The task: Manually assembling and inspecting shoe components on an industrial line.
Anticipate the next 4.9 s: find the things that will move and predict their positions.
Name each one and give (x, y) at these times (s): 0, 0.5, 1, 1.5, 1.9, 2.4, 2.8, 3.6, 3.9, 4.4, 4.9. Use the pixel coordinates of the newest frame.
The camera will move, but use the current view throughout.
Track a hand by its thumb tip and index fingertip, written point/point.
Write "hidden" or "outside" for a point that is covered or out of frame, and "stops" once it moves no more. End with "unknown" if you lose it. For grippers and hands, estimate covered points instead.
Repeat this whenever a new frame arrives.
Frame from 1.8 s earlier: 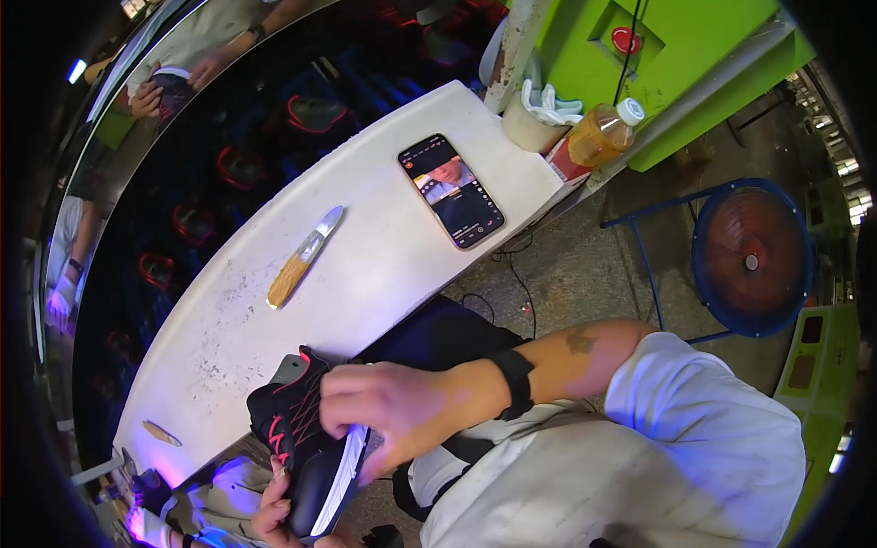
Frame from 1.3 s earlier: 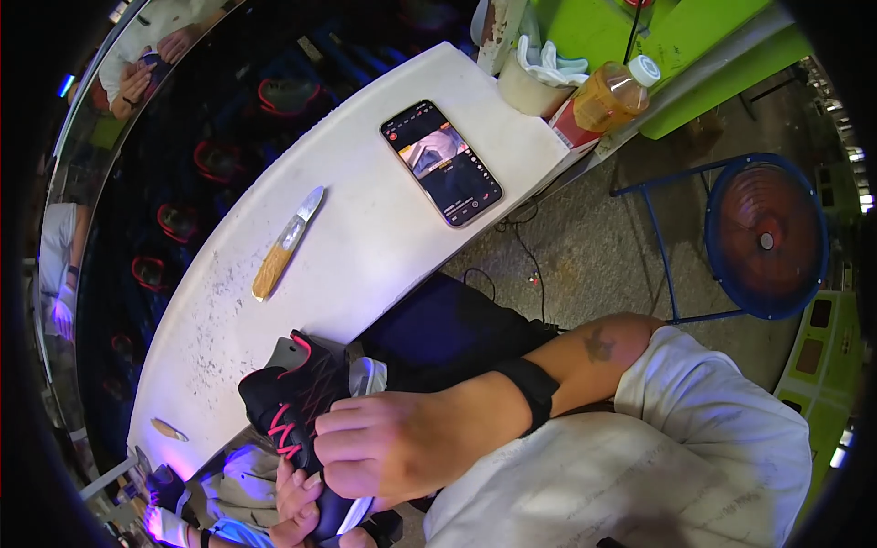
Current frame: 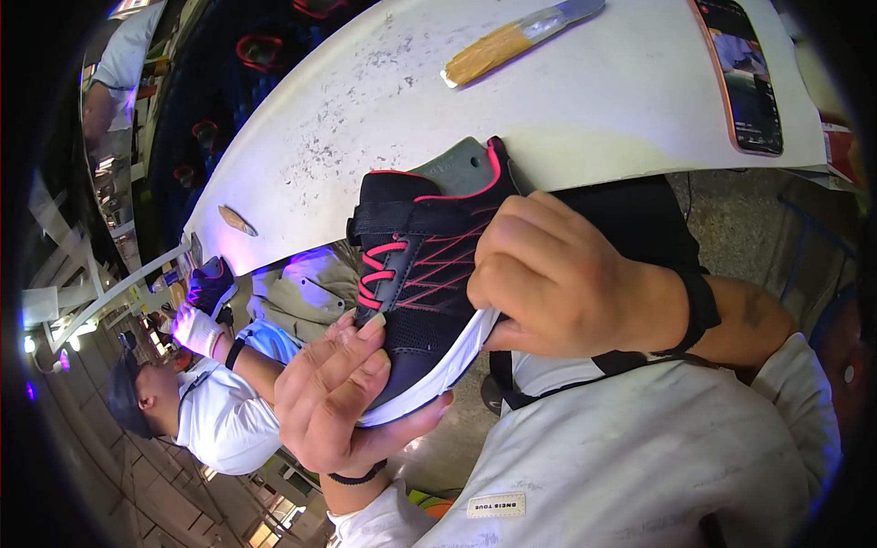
black sneaker upper with pink laces: (425, 274) (420, 237) (325, 144) (251, 211) (330, 203) (304, 220) (371, 129) (378, 244) (389, 244) (400, 238) (401, 242)
white shoe sole: (445, 363) (426, 317) (553, 94) (288, 148) (372, 94) (270, 147) (459, 68) (406, 321) (416, 304) (416, 291) (419, 294)
left hand: (455, 389)/(384, 360) (421, 331)/(375, 250) (452, 264)/(214, 96) (359, 242)/(285, 149) (321, 248)/(294, 173) (374, 257)/(296, 193) (462, 185)/(311, 84) (400, 432)/(268, 247) (411, 365)/(324, 278) (378, 339)/(320, 271) (366, 334)/(318, 273)
right hand: (489, 334)/(497, 295) (443, 302)/(431, 286) unknown

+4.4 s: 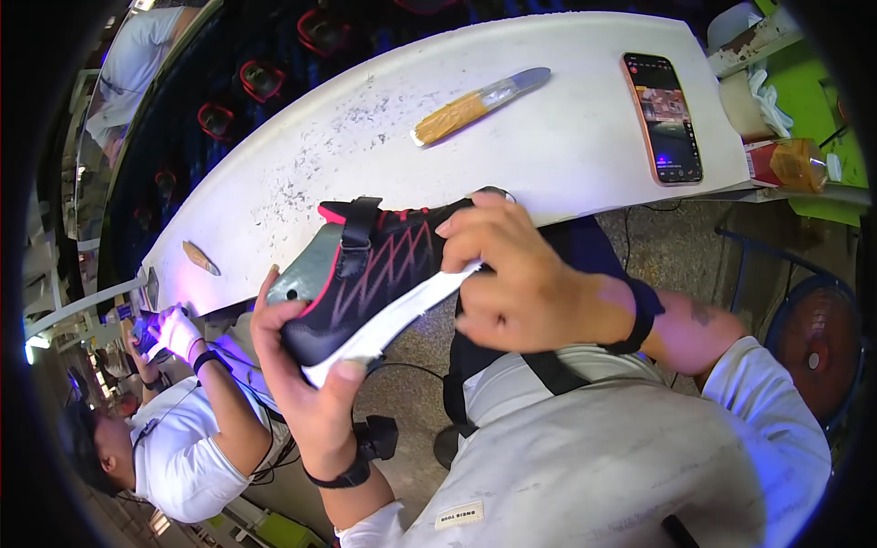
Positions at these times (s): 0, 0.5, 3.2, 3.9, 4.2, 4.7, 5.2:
black sneaker upper with pink laces: hidden hidden (298, 227) (319, 238) (455, 238) (498, 273) (493, 322)
white shoe sole: hidden hidden hidden (526, 383) (523, 364) (565, 370) (545, 419)
left hand: (360, 363)/(296, 305) (348, 359)/(293, 309) (225, 230)/(220, 213) (190, 314)/(252, 206) (429, 325)/(363, 255) (515, 402)/(443, 382) (528, 420)/(462, 423)
right hand: (466, 314)/(482, 296) (458, 307)/(470, 277) unknown

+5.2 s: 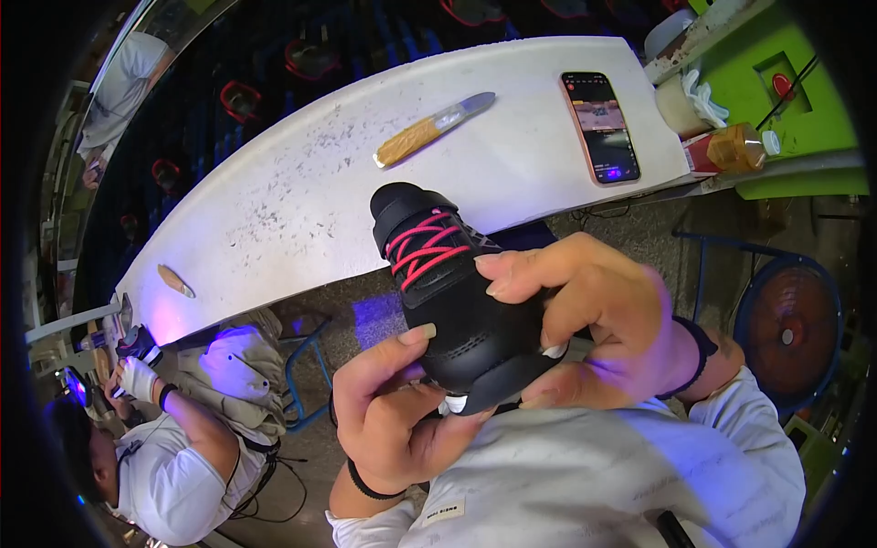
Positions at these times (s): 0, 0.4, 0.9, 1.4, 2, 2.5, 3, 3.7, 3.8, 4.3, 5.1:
black sneaker upper with pink laces: (452, 295) (472, 268) (480, 224) (495, 224) (423, 281) (408, 281) (391, 274) (378, 279) (373, 277) (355, 274) (286, 180)
white shoe sole: (507, 377) (538, 364) (520, 305) (508, 304) (471, 343) (440, 360) (432, 366) (402, 356) (396, 353) (453, 274) (344, 127)
left hand: (494, 389)/(434, 391) (509, 367)/(461, 376) (559, 319)/(459, 263) (541, 351)/(452, 191) (466, 455)/(377, 387) (422, 411)/(352, 366) (456, 400)/(367, 323) (406, 381)/(352, 339) (397, 387)/(341, 345) (351, 353)/(304, 297) (355, 234)/(306, 148)
right hand: (519, 410)/(550, 337) (559, 371)/(552, 269) (612, 224)/(527, 244) (611, 256)/(491, 232) (457, 395)/(470, 349) (443, 374)/(462, 302) (449, 365)/(460, 339) (432, 324)/(443, 304) (421, 317)/(429, 298) (362, 339)/(355, 313) (315, 217)/(265, 61)

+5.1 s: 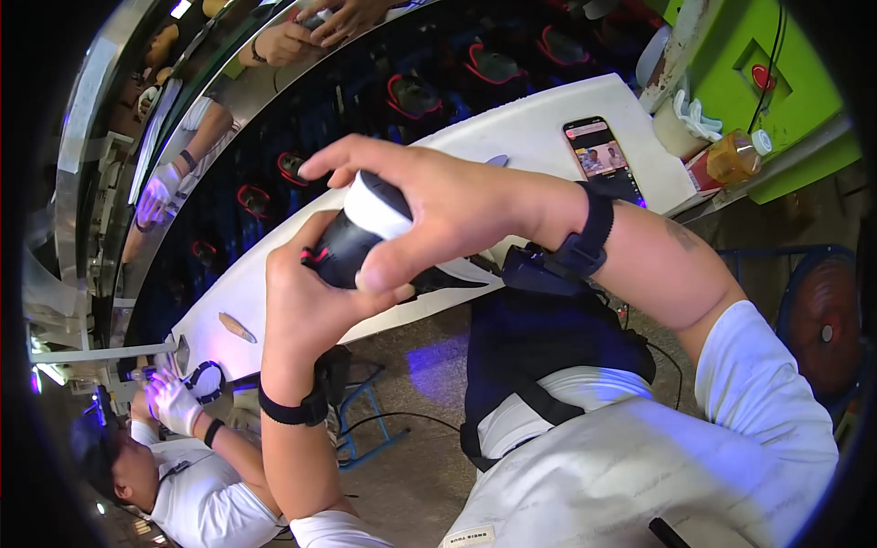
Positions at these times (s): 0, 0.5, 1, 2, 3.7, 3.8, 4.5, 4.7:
black sneaker upper with pink laces: (343, 253) (337, 290) (353, 280) (413, 324) hidden hidden hidden hidden
white shoe sole: (381, 212) (368, 235) (367, 220) (432, 367) hidden hidden hidden hidden
black sneaker upper with pink laces: hidden hidden hidden hidden (234, 274) (288, 182) (335, 301) (337, 299)
left hand: (398, 291)/(354, 226) (341, 316)/(318, 268) (387, 293)/(353, 259) (454, 404)/(373, 328) (264, 216)/(248, 214) (287, 182)/(288, 182) (315, 338)/(290, 318) (416, 333)/(377, 296)
right hand: (366, 282)/(314, 164) (345, 253)/(323, 195) (366, 256)/(320, 185) (474, 342)/(435, 266) outside outside outside (692, 22)/outside

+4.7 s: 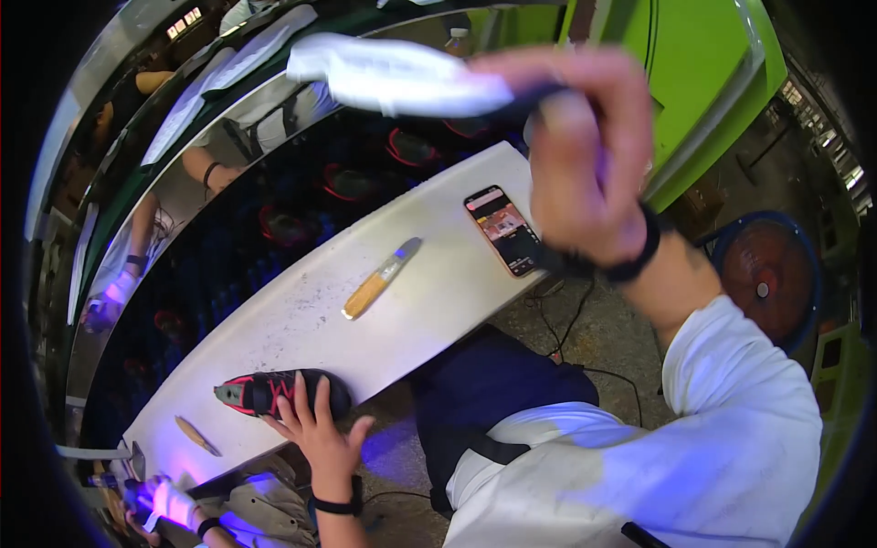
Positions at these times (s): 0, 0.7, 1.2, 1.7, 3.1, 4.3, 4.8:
black sneaker upper with pink laces: (284, 395) (378, 351) (413, 352) (427, 386) (459, 332) (384, 416) (406, 408)
white shoe sole: (411, 79) (426, 386) (469, 385) (486, 433) (502, 363) (411, 448) (457, 449)
left hand: (365, 414)/(321, 386) (368, 391)/(330, 356) (468, 421)/(414, 429) (488, 452)/(440, 458) (503, 382)/(473, 382) (425, 470)/(346, 455) (486, 487)/(389, 465)
right hand: (535, 106)/(509, 75) (431, 412)/(433, 383) (474, 420)/(480, 365) (497, 451)/(505, 398) (525, 333)/(491, 318) (461, 492)/(375, 427) (463, 468)/(468, 433)

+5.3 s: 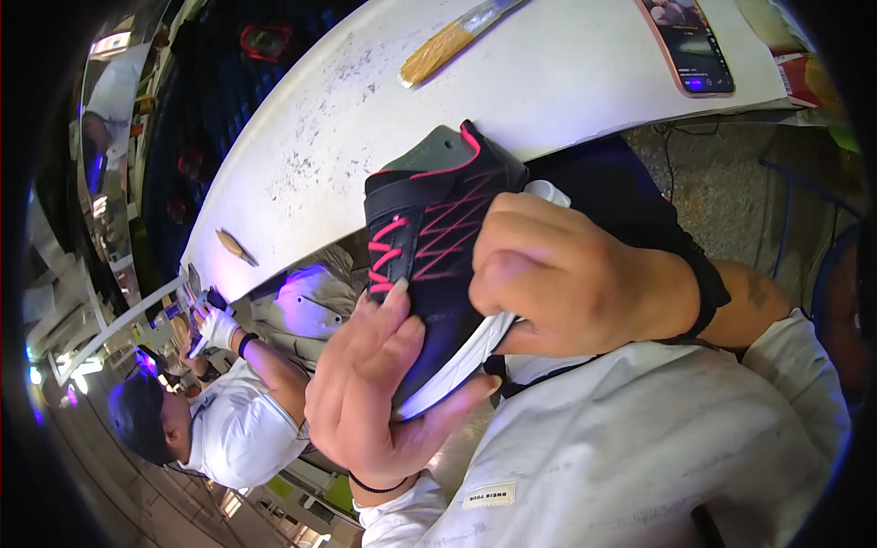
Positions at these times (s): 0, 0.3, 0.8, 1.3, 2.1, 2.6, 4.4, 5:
black sneaker upper with pink laces: (432, 260) (418, 241) (399, 225) (341, 32) (352, 195) (322, 172) (365, 208) hidden
white shoe sole: (473, 349) (440, 331) (408, 294) outside (379, 79) (351, 80) (398, 248) hidden
left hand: (488, 365)/(409, 333) (432, 358)/(370, 325) (396, 297)/(357, 251) (464, 147)/(249, 43) (348, 246)/(310, 181) (417, 201)/(309, 143) (302, 288)/(299, 237) (279, 36)/(291, 40)
right hand: (496, 337)/(499, 297) (478, 298)/(476, 255) (429, 286)/(422, 247) outside (357, 76)/outside (375, 182)/(200, 58) (448, 233)/(398, 133) unknown

